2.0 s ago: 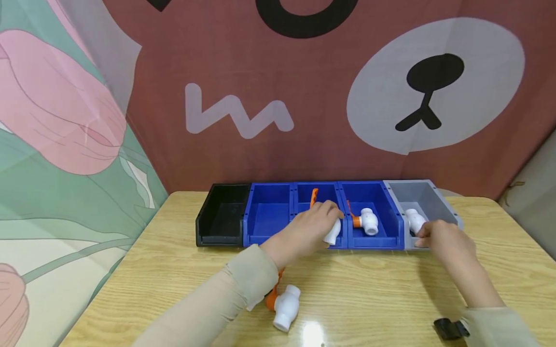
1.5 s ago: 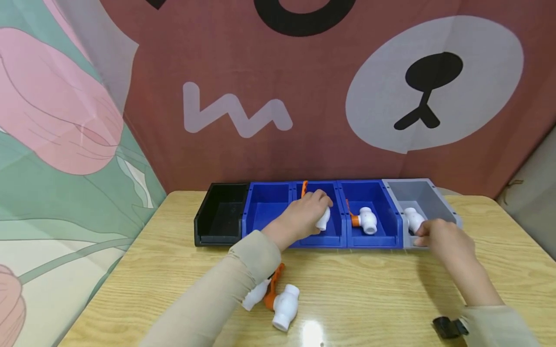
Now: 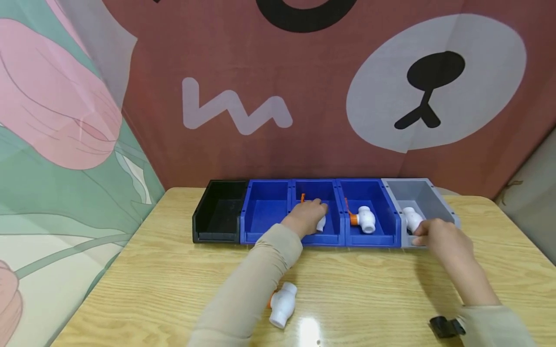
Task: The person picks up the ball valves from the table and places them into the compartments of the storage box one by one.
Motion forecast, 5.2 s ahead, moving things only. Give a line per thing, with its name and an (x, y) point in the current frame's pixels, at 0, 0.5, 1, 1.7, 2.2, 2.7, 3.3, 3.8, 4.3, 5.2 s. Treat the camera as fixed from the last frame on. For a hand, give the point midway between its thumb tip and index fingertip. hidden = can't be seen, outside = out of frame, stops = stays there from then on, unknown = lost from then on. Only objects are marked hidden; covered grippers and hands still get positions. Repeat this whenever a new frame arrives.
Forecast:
left hand: (324, 221) (323, 222) (329, 219) (332, 217) (336, 225) (328, 260) (310, 292) (300, 307) (298, 318) (295, 321)

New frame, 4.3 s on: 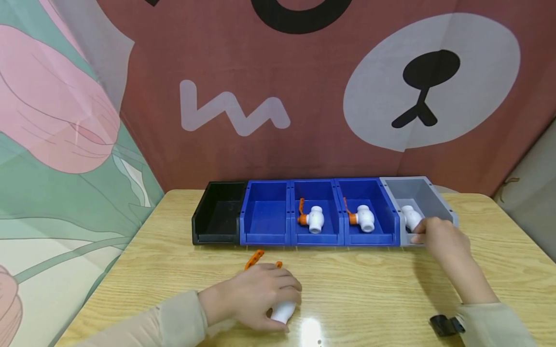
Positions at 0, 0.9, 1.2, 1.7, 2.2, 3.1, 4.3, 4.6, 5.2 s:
white ball valve with orange handle: (281, 307) (283, 307) (285, 308) (285, 293) (273, 267) (266, 221) (267, 216) (268, 217) (269, 220)
left hand: (297, 318) (295, 321) (296, 322) (295, 306) (283, 278) (276, 230) (274, 220) stops

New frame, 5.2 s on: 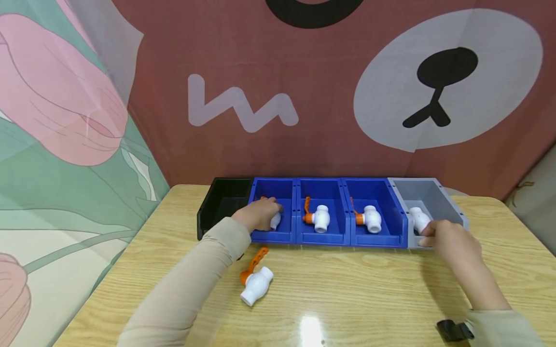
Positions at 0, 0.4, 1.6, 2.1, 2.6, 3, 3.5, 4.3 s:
left hand: (278, 221) (277, 221) (282, 236) (280, 267) (276, 286) (271, 293) (266, 295) (260, 300)

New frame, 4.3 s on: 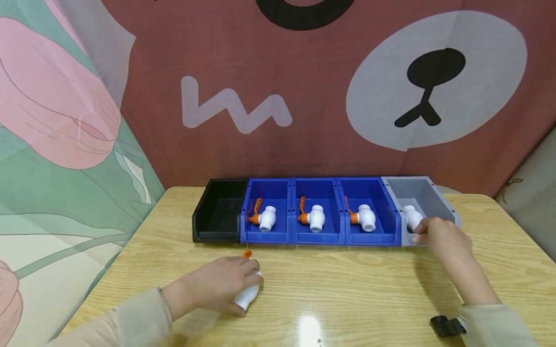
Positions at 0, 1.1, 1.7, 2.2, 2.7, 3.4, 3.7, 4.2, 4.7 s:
white ball valve with orange handle: (247, 290) (233, 282) (219, 273) (213, 248) (216, 230) (219, 213) (222, 209) (225, 215) (227, 216)
left hand: (256, 300) (240, 279) (228, 279) (221, 254) (224, 236) (227, 219) (230, 214) (232, 218) (233, 217)

